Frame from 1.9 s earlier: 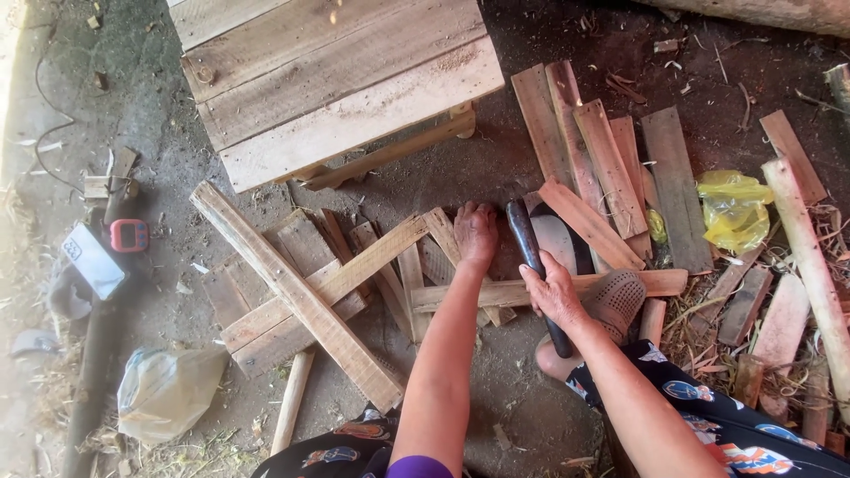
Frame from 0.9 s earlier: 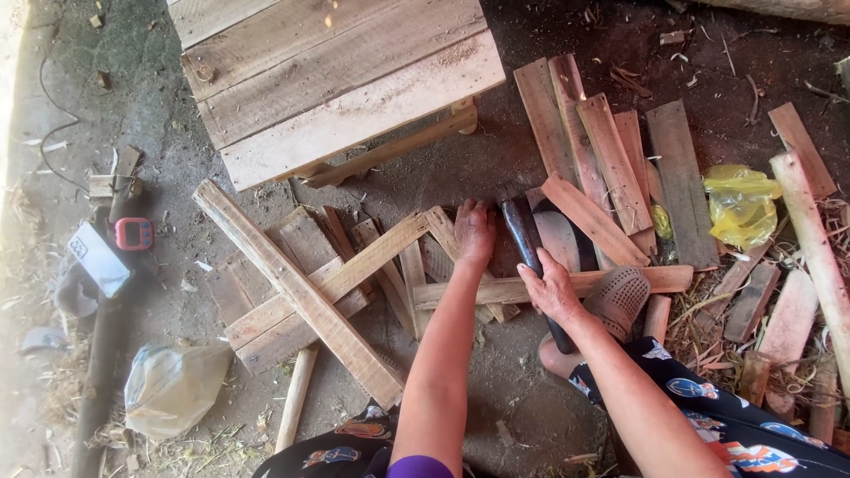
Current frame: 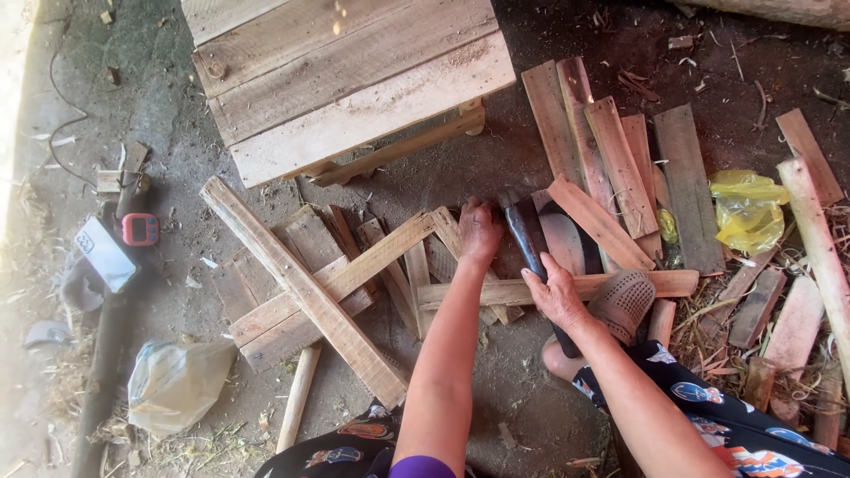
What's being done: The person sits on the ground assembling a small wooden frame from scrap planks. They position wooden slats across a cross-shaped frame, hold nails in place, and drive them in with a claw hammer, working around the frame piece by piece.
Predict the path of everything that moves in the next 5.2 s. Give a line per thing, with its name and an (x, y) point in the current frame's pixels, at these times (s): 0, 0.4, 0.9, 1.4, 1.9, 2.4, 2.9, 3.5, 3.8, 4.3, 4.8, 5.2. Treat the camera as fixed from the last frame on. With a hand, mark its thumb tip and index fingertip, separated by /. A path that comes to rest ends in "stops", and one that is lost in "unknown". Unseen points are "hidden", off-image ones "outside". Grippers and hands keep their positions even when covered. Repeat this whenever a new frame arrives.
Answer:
claw hammer with black handle: (534, 263) (541, 264) (543, 266) (540, 261) (557, 259) (715, 377) outside (632, 409) (599, 364) (572, 321) (594, 326) (581, 332)
long narrow wooden slat: (558, 289) (558, 289) (558, 289) (558, 289) (558, 289) (546, 297) (560, 307) (543, 309) (541, 300) (533, 284) stops
left hand: (497, 214)/(497, 213) (496, 214)/(494, 215) (497, 216)/(496, 215) (497, 217)/(498, 215) (496, 214)/(496, 213) (536, 274)/(526, 248) (534, 284)/(533, 273) (511, 294)/(520, 267) (517, 287)/(512, 269) (516, 280)/(508, 260) stops
right hand: (526, 271)/(529, 263) (535, 271)/(532, 263) (538, 271)/(536, 260) (532, 270)/(530, 262) (545, 263)/(545, 260) (706, 408)/(689, 382) outside (615, 422)/(609, 406) (591, 376)/(591, 378) (561, 343)/(577, 329) (576, 345)/(593, 325) (565, 354)/(578, 340)

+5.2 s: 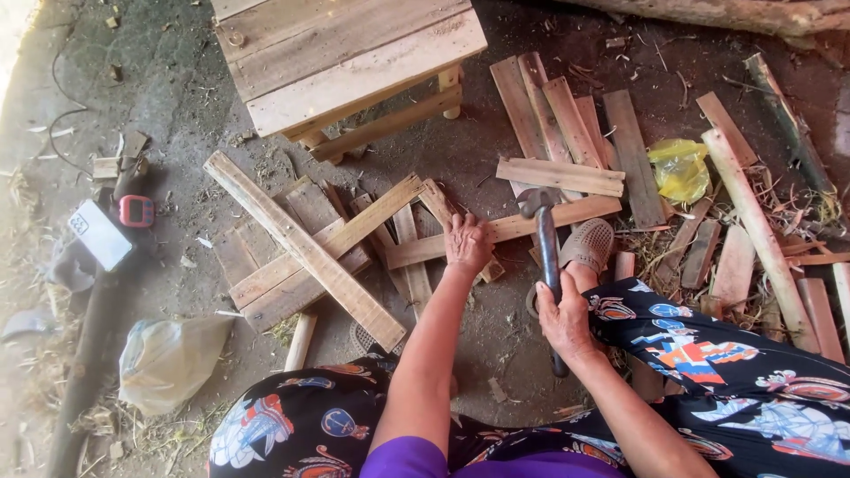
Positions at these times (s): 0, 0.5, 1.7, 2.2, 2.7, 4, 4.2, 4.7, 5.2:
claw hammer with black handle: (550, 268) (557, 271) (586, 284) (553, 262) (551, 271) (556, 208) (552, 201) (569, 267) (548, 280)
long narrow wooden slat: (503, 230) (506, 228) (509, 247) (509, 246) (508, 250) (508, 239) (511, 241) (507, 245) (498, 251)
left hand: (491, 247)/(483, 230) (493, 248)/(483, 225) (494, 240)/(492, 238) (498, 264)/(494, 237) (500, 264)/(496, 239) (464, 237)/(456, 233) (463, 238)/(455, 233) (462, 238)/(450, 217) (462, 241)/(449, 217)
right hand: (538, 288)/(548, 278) (545, 289)/(557, 278) (585, 286)/(576, 285) (542, 274)/(547, 265) (547, 277)/(545, 281) (572, 211)/(571, 213) (570, 201)/(560, 199) (577, 286)/(576, 273) (553, 322)/(561, 292)

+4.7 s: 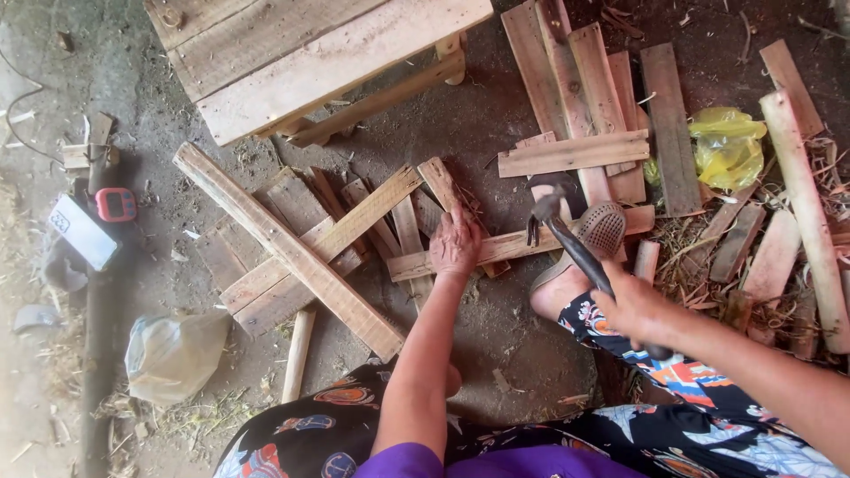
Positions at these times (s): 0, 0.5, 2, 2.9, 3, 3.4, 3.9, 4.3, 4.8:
claw hammer with black handle: (588, 266) (565, 283) (500, 276) (563, 284) (569, 286) (554, 299) (541, 306) (531, 307) (517, 302)
left hand: (470, 224)/(456, 202) (470, 227)/(454, 202) (467, 228)/(445, 195) (469, 225)/(448, 193) (469, 225)/(448, 194) (473, 225)/(453, 193) (473, 224)/(454, 192) (462, 226)/(442, 193) (446, 228)/(427, 208)
right hand: (596, 290)/(596, 271) (567, 332)/(578, 296) (488, 316)/(491, 300) (559, 312)/(552, 307) (563, 314)/(561, 308) (553, 351)/(550, 334) (539, 357)/(537, 348) (527, 353)/(525, 345) (513, 351)/(514, 335)

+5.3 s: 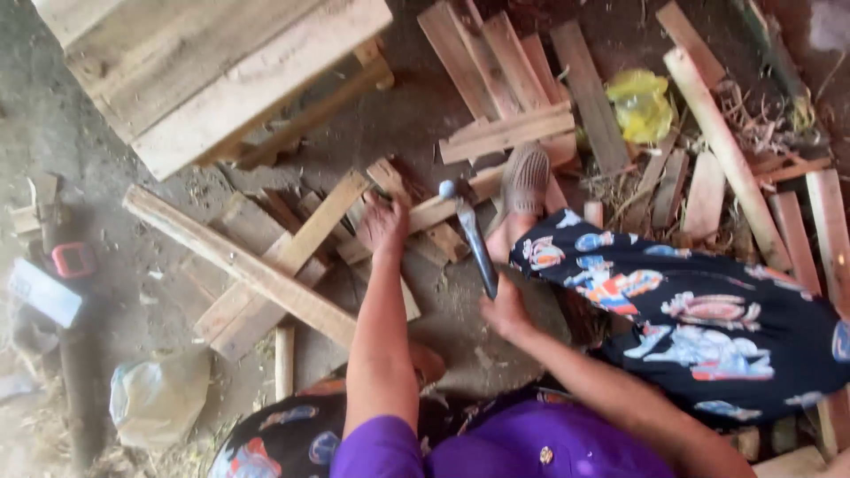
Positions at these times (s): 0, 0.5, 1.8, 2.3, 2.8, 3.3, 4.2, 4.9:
claw hammer with black handle: (481, 252) (484, 271) (472, 257) (452, 256) (485, 249) (527, 208) (551, 179) (511, 234)
long narrow wooden slat: (461, 198) (466, 222) (466, 212) (472, 209) stops
left hand: (397, 206)/(369, 199) (407, 217)/(395, 201) (405, 205)/(397, 195) (401, 208)/(391, 199) (404, 207)/(389, 192) (403, 208)/(383, 190) stops
right hand: (486, 305)/(488, 294) (470, 302)/(474, 299) (470, 294)/(472, 287) (433, 300)/(437, 292) (480, 285)/(491, 268) (547, 236)/(542, 217) (608, 186)/(590, 185) (522, 278)/(523, 243)

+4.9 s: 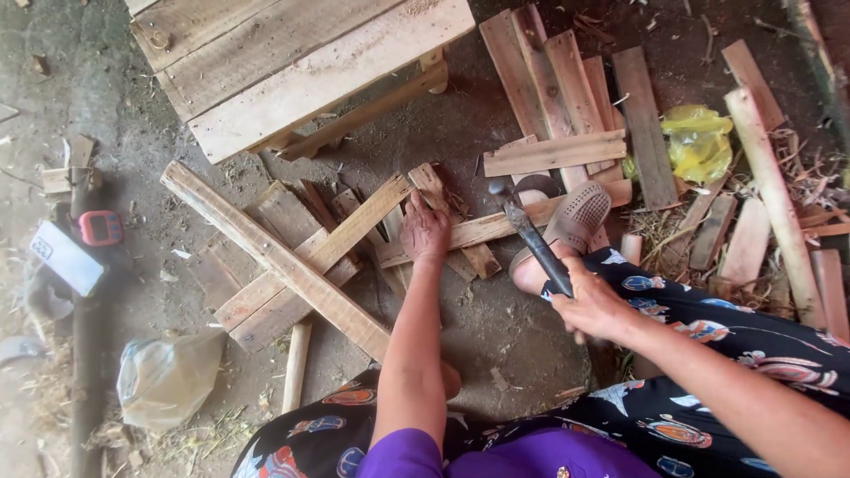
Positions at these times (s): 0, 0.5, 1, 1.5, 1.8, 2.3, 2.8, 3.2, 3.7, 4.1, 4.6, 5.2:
claw hammer with black handle: (545, 256) (516, 266) (495, 273) (558, 260) (538, 271) (538, 267) (544, 272) (542, 269) (542, 282) (562, 246) (582, 225) (585, 219)
left hand: (435, 214)/(417, 194) (437, 215)/(417, 195) (436, 218)/(416, 198) (472, 247)/(447, 228) (474, 255)/(450, 240) (475, 262)/(451, 244) (473, 262)/(453, 242) (470, 257)/(456, 238) (481, 263)/(474, 226) (482, 260)/(475, 226) (445, 233)/(434, 234) (437, 232)/(430, 234)
right hand: (552, 301)/(554, 266) (507, 313)/(521, 294) (488, 315)/(489, 300) (548, 276)/(541, 271) (525, 302)/(524, 291) (529, 302)/(525, 287) (533, 297)/(534, 291) (536, 302)/(541, 297) (537, 312)/(540, 299) (580, 275)/(587, 254) (619, 256)/(615, 231) (614, 252)/(609, 250)

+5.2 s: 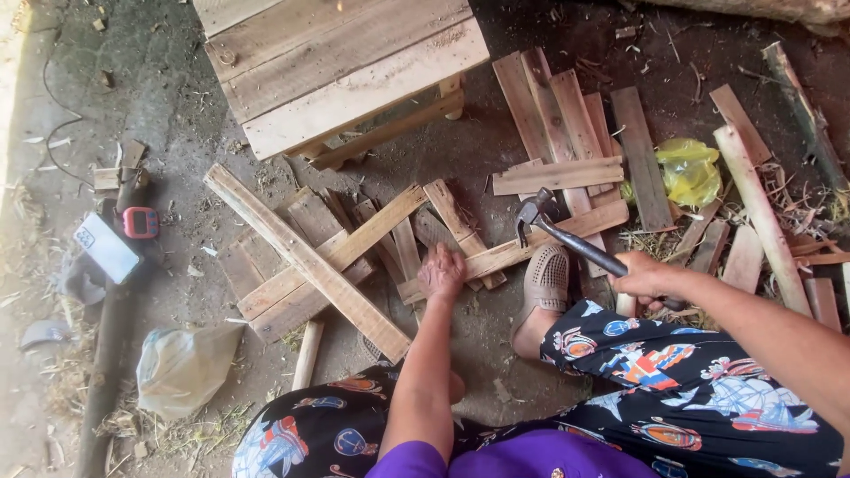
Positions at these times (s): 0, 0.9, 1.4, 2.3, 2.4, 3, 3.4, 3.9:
claw hammer with black handle: (594, 254) (576, 236) (590, 250) (581, 265) (579, 263) (554, 258) (567, 274) (555, 299)
right hand: (621, 285)/(616, 284) (607, 267)/(605, 266) (623, 279)/(623, 266) (622, 295)/(618, 281) (622, 294)/(617, 280) (571, 284)/(580, 293) (579, 306)/(583, 287) (558, 329)/(567, 291)

